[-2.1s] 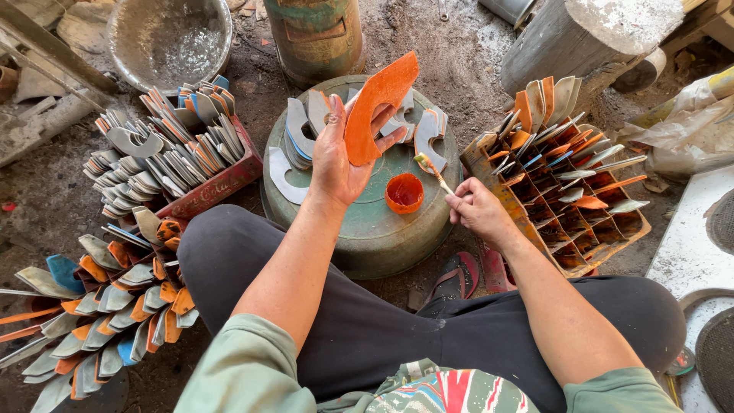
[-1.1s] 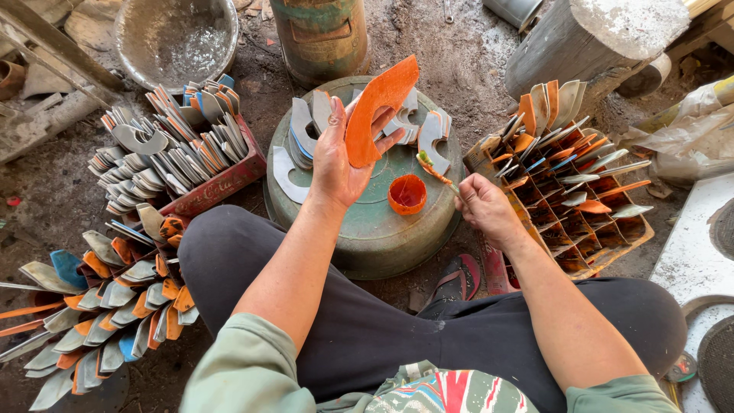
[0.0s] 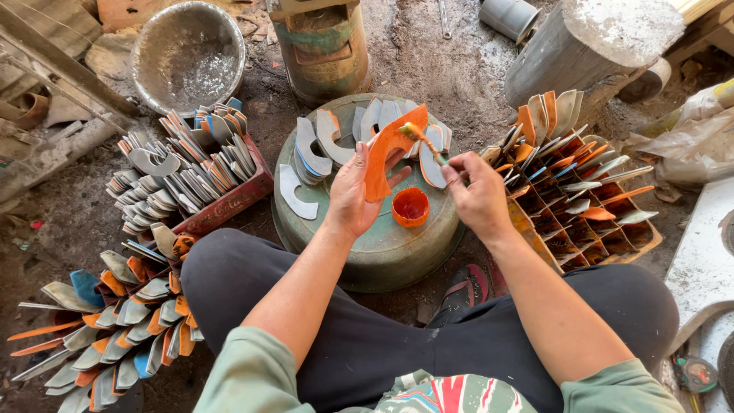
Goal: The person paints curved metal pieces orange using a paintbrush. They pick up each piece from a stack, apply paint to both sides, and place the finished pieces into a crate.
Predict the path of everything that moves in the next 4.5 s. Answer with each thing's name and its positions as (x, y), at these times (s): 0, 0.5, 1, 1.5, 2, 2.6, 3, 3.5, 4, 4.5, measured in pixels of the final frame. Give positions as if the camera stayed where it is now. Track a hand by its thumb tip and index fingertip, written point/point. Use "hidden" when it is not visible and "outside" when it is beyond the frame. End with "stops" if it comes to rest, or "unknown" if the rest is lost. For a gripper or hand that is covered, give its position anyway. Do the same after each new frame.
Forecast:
orange curved metal piece: (387, 143) (384, 144) (378, 142) (385, 149) (383, 146) (385, 153) (378, 144) (385, 146) (384, 136) (407, 144)
paint-stained toothbrush: (435, 151) (413, 159) (417, 163) (446, 143) (466, 128) (409, 167) (422, 173) (435, 160) (483, 134) (423, 163)
left hand: (357, 144)/(388, 132) (355, 147)/(385, 136) (352, 146)/(380, 135) (358, 150)/(386, 137) (356, 149)/(384, 137) (338, 146)/(388, 138) (343, 144)/(381, 135) (354, 148)/(386, 136) (363, 147)/(382, 124) (374, 165)/(402, 136)
right hand: (444, 169)/(449, 168) (426, 176)/(433, 176) (430, 182)/(437, 181) (451, 158)/(459, 164) (467, 146)/(476, 152) (420, 182)/(428, 180) (434, 190)/(441, 191) (449, 173)/(456, 172) (470, 156)/(476, 154) (401, 192)/(412, 171)

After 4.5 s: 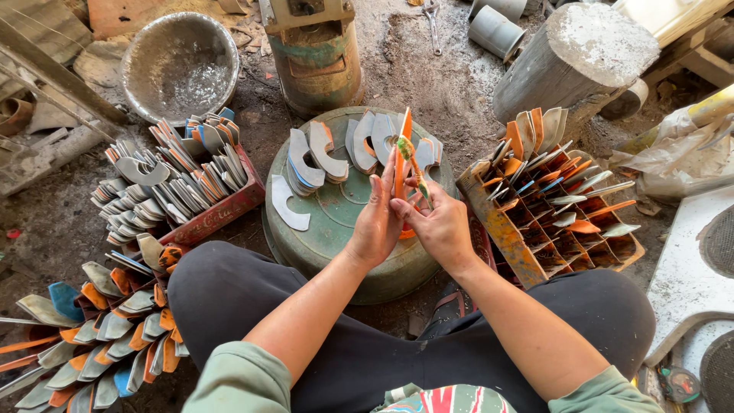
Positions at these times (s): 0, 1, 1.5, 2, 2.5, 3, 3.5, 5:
orange curved metal piece: (401, 155) (363, 162) (360, 165) (358, 152) (361, 138) (357, 140) (358, 147) (363, 160)
paint-stained toothbrush: (417, 174) (447, 161) (418, 218) (427, 216) (429, 220) (431, 212) (433, 214) (444, 194)
left hand: (370, 176)/(396, 147) (333, 158)/(368, 147) (356, 157)/(356, 148) (344, 144)/(362, 143) (337, 127)/(361, 128) (333, 125)/(364, 128) (333, 131)/(362, 129) (335, 144)/(363, 148)
right hand: (396, 203)/(406, 181) (440, 185)/(435, 195) (426, 216)/(427, 216) (439, 217)/(450, 214) (447, 226)/(448, 225) (448, 221)/(446, 224) (448, 219)/(443, 227) (465, 203)/(449, 212)

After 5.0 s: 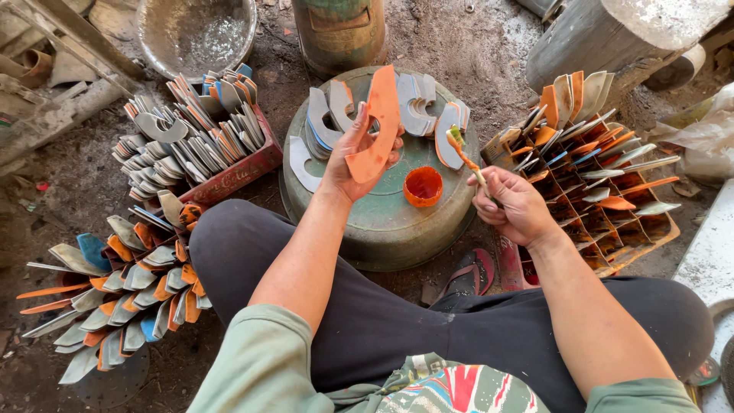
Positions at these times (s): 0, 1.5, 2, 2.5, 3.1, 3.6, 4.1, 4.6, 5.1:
orange curved metal piece: (387, 124) (416, 153) (416, 153) (414, 151) (410, 135) (411, 135) (416, 141) (419, 147) (399, 126)
paint-stained toothbrush: (471, 164) (454, 155) (456, 159) (461, 153) (458, 182) (459, 151) (472, 135) (485, 131) (415, 197)
left hand: (357, 105)/(386, 110) (393, 132)/(423, 140) (396, 129)/(426, 138) (394, 125)/(423, 136) (382, 115)/(414, 120) (383, 117)/(414, 116) (389, 117)/(425, 115) (396, 124)/(426, 128) (373, 108)/(404, 106)
right hand: (494, 174)/(476, 184) (469, 168)/(478, 162) (472, 171)/(480, 164) (477, 166)/(485, 162) (471, 194)/(476, 187) (475, 166)/(485, 160) (481, 153)/(491, 150) (497, 147)/(505, 145) (431, 212)/(436, 207)

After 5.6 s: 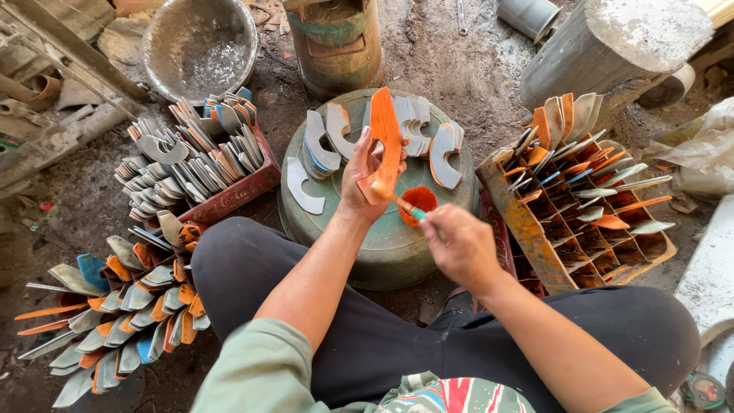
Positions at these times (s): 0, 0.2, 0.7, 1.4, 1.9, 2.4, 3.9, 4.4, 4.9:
orange curved metal piece: (389, 145) (393, 147) (401, 147) (385, 141) (379, 138) (368, 139) (379, 138) (384, 138) (406, 152)
paint-stained toothbrush: (409, 208) (420, 188) (432, 183) (401, 211) (406, 204) (414, 212) (444, 165) (426, 183) (476, 147)
left hand: (363, 130)/(390, 126) (370, 134)/(391, 138) (383, 136)/(404, 128) (355, 130)/(384, 122) (349, 129)/(376, 121) (337, 128)/(365, 119) (348, 128)/(376, 119) (356, 131)/(382, 126) (379, 144)/(394, 112)
right hand: (426, 223)/(431, 220) (435, 205)/(440, 205) (446, 199)/(452, 194) (421, 222)/(424, 217) (423, 216)/(429, 215) (433, 223)/(438, 216) (455, 185)/(460, 181) (442, 196)/(448, 194) (483, 176)/(514, 138)

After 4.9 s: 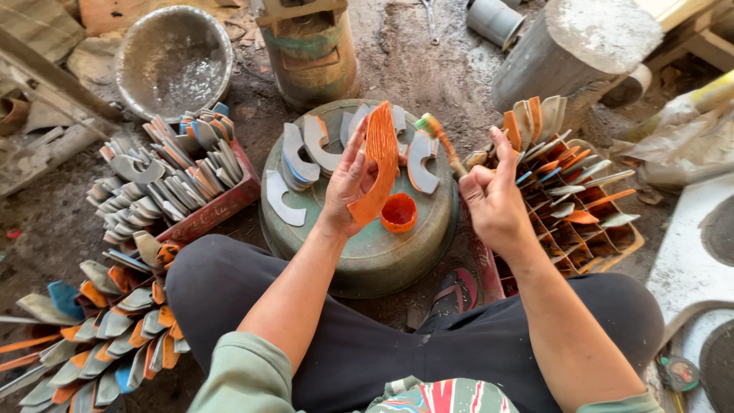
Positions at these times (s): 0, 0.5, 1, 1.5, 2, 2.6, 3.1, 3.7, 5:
orange curved metal piece: (384, 161) (430, 204) (422, 200) (464, 193) (475, 198) (664, 177) hidden hidden hidden
paint-stained toothbrush: (451, 153) (479, 160) (475, 181) (508, 153) (509, 190) (719, 169) (642, 188) (601, 199) (616, 201)
left hand: (358, 154)/(371, 122) (411, 187)/(437, 159) (406, 182)/(435, 181) (450, 217)/(451, 158) (460, 227)/(465, 167) (486, 239)/(489, 158) (457, 224)/(451, 153) stops
right hand: (459, 180)/(486, 143) (480, 187)/(477, 179) (492, 185)/(496, 185) (467, 209)/(477, 174) (483, 218)/(502, 182) (686, 186)/(723, 177) (630, 200)/(658, 192) (596, 209)/(618, 204) (613, 209)/(622, 214)

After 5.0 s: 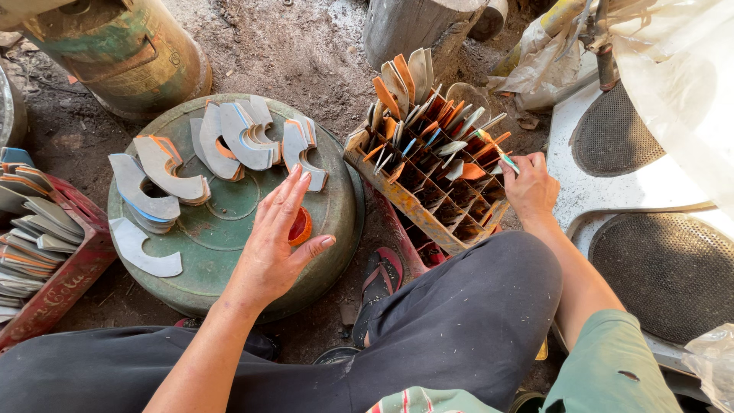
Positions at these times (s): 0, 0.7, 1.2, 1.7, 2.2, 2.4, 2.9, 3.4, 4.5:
paint-stained toothbrush: (501, 154) (530, 128) (520, 127) (513, 128) (507, 128) (512, 122) (500, 125) (480, 143) (484, 144)
right hand: (501, 163)/(509, 164) (522, 146)/(531, 147) (512, 149)/(517, 149) (503, 153)/(511, 146) (503, 153)/(509, 150) (504, 148)/(511, 143) (501, 150)/(518, 141) (485, 160)/(501, 152) (497, 156)/(507, 141)

